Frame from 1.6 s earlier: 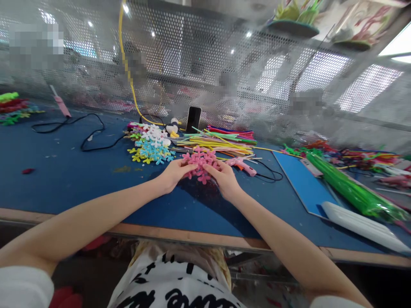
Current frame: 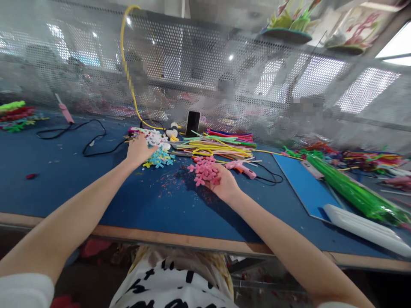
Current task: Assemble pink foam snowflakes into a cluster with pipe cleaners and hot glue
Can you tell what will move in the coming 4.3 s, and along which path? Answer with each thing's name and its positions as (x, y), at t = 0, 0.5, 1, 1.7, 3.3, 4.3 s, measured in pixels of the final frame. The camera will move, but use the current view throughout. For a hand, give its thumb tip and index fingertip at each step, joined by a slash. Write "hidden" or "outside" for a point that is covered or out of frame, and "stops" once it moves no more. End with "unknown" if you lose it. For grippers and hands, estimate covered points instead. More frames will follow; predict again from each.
pink foam snowflake cluster: (205, 170) (205, 170) (206, 169) (210, 168) (206, 174) (160, 145)
white foam snowflake cluster: (154, 138) (154, 135) (140, 123) (181, 151) (144, 134) hidden
blue foam snowflake cluster: (161, 157) (161, 157) (158, 142) (181, 178) (161, 157) (161, 157)
left hand: (158, 148)/(146, 135) (157, 142)/(151, 135) (150, 127)/(146, 126) (183, 152)/(178, 148) (150, 142)/(135, 128) (157, 143)/(151, 132)

